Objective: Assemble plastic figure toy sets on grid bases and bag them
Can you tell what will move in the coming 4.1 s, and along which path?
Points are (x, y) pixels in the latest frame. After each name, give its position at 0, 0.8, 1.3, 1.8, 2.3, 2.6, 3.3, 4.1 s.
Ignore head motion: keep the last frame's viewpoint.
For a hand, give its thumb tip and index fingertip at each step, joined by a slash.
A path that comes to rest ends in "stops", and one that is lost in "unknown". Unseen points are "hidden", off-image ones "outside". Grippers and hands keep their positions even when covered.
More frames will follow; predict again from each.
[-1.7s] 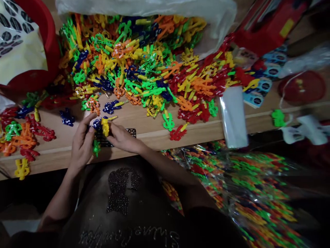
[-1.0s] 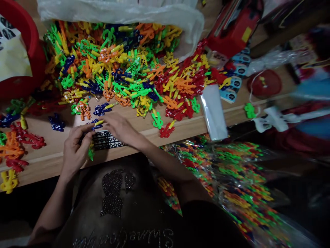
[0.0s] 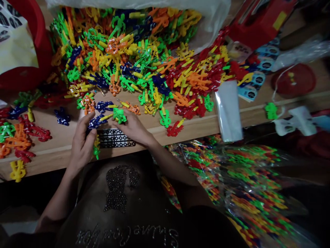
orange plastic figure: (133, 109) (133, 109) (131, 111) (115, 109) (107, 137) (101, 149) (98, 154) (98, 154)
dark blue plastic figure: (96, 122) (96, 122) (96, 122) (96, 122) (96, 122) (96, 122) (99, 131) hidden
left hand: (96, 129)/(95, 113) (99, 132)/(105, 128) (95, 128)/(100, 120) (96, 131)/(104, 119) (94, 131)/(103, 119) (100, 135)/(103, 118) (91, 131)/(99, 115) (94, 133)/(98, 137)
right hand: (114, 122)/(110, 119) (107, 123)/(99, 127) (134, 101)/(129, 106) (124, 121)/(120, 105) (108, 147)/(96, 139) (108, 139)/(99, 140) (106, 139)/(98, 132) (109, 111)/(104, 107)

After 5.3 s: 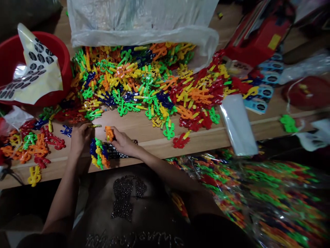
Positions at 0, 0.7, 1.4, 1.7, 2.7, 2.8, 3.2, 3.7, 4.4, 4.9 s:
green plastic figure: hidden hidden (128, 119) (127, 125) hidden hidden hidden (124, 140) (117, 147) hidden
left hand: (93, 128)/(94, 125) (109, 143)/(114, 139) (108, 144)/(112, 140) (109, 144)/(112, 140) (108, 145)/(112, 140) (108, 145)/(112, 140) (109, 145)/(112, 141) (108, 143)/(111, 140) (105, 140)/(110, 132) (113, 142)/(114, 138)
right hand: (112, 141)/(106, 132) (113, 145)/(102, 145) (133, 120)/(129, 113) (126, 133)/(122, 126) unknown

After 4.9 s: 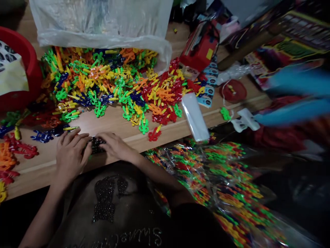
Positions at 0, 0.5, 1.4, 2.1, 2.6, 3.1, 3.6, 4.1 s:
green plastic figure: hidden (120, 126) (106, 126) (93, 138) (91, 146) hidden hidden hidden
yellow plastic figure: hidden hidden (114, 115) (114, 115) (114, 115) (114, 115) (94, 131) hidden
left hand: (90, 142)/(92, 139) (87, 143)/(90, 139) (82, 139)/(85, 133) (78, 140)/(84, 128) (82, 140)/(86, 127) (86, 144)/(89, 144) (83, 142)/(86, 131) (89, 146)/(91, 132)
right hand: (105, 143)/(97, 139) (127, 129)/(119, 123) (117, 134)/(110, 136) (96, 147)/(86, 141) (92, 151)/(83, 146) (126, 118)/(118, 117) (100, 137)/(88, 132) (87, 146)/(80, 145)

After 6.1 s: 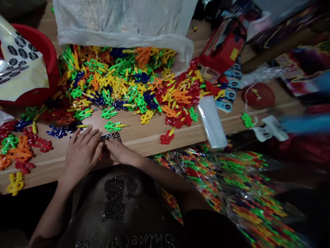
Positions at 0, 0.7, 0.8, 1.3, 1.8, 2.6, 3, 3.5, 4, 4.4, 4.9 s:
black plastic grid base: (109, 139) (109, 139) (109, 139) (109, 139) (109, 139) (109, 139) (109, 139) (109, 139) (109, 139) (109, 139) (101, 147)
green plastic figure: (112, 127) (112, 127) (112, 127) (112, 127) (112, 127) (112, 127) (112, 127) (112, 127) (111, 129) (107, 147) (102, 150)
dark blue plastic figure: (119, 105) (120, 110) (114, 115) (103, 136) hidden hidden hidden hidden hidden hidden hidden
yellow plastic figure: hidden hidden hidden hidden hidden (108, 115) (99, 132) hidden hidden hidden hidden
yellow plastic figure: hidden hidden hidden hidden hidden (115, 105) (115, 105) (113, 101) (101, 130) (101, 130) (95, 132)
left hand: (102, 143)/(103, 133) (95, 139)/(98, 131) (92, 138)/(98, 129) (90, 138)/(98, 127) (102, 142)/(102, 129) (94, 139)/(96, 125) (94, 139)/(97, 123) (97, 138)/(99, 130) (96, 138)/(102, 128) (98, 139)/(103, 128) (97, 151)/(97, 150)
right hand: (107, 150)/(99, 149) (130, 110)/(123, 108) (124, 118)/(119, 113) (102, 144)/(96, 138) (99, 149)/(93, 148) (112, 125)/(107, 117) (103, 142)/(92, 135) (116, 116)/(110, 114) (116, 136)/(110, 124) (108, 154)/(98, 145) (103, 138)/(95, 140)

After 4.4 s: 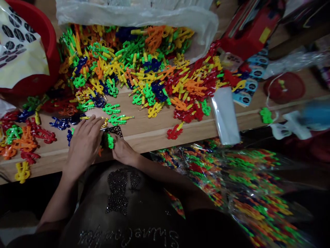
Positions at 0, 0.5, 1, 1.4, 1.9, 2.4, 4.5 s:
black plastic grid base: (110, 135) (104, 141) stops
green plastic figure: (110, 141) (105, 145) (99, 149) (94, 154) stops
yellow plastic figure: (104, 124) (97, 125) (116, 115) (111, 121) (97, 139) hidden hidden
left hand: (101, 132)/(106, 121) (99, 145)/(100, 144) (99, 147)/(99, 138) (89, 139)/(94, 128) (88, 140)/(93, 127) (95, 140)/(96, 140) (99, 136)/(103, 125)
right hand: (111, 148)/(101, 138) (106, 131)/(97, 133) (122, 117)/(117, 118) (119, 129)/(117, 123) (103, 147)/(94, 141) (104, 117)/(101, 120) unknown

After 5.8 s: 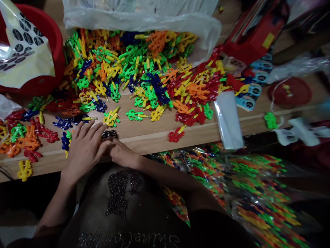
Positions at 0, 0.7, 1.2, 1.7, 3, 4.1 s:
yellow plastic figure: (111, 117) (113, 124) hidden hidden hidden hidden
green plastic figure: (134, 115) (134, 115) (134, 115) (134, 115) (134, 115) (117, 137)
left hand: (109, 140)/(107, 125) (98, 136)/(103, 120) (105, 137)/(107, 126) (105, 136)/(105, 135) (102, 135)/(108, 121) (105, 138)/(111, 125)

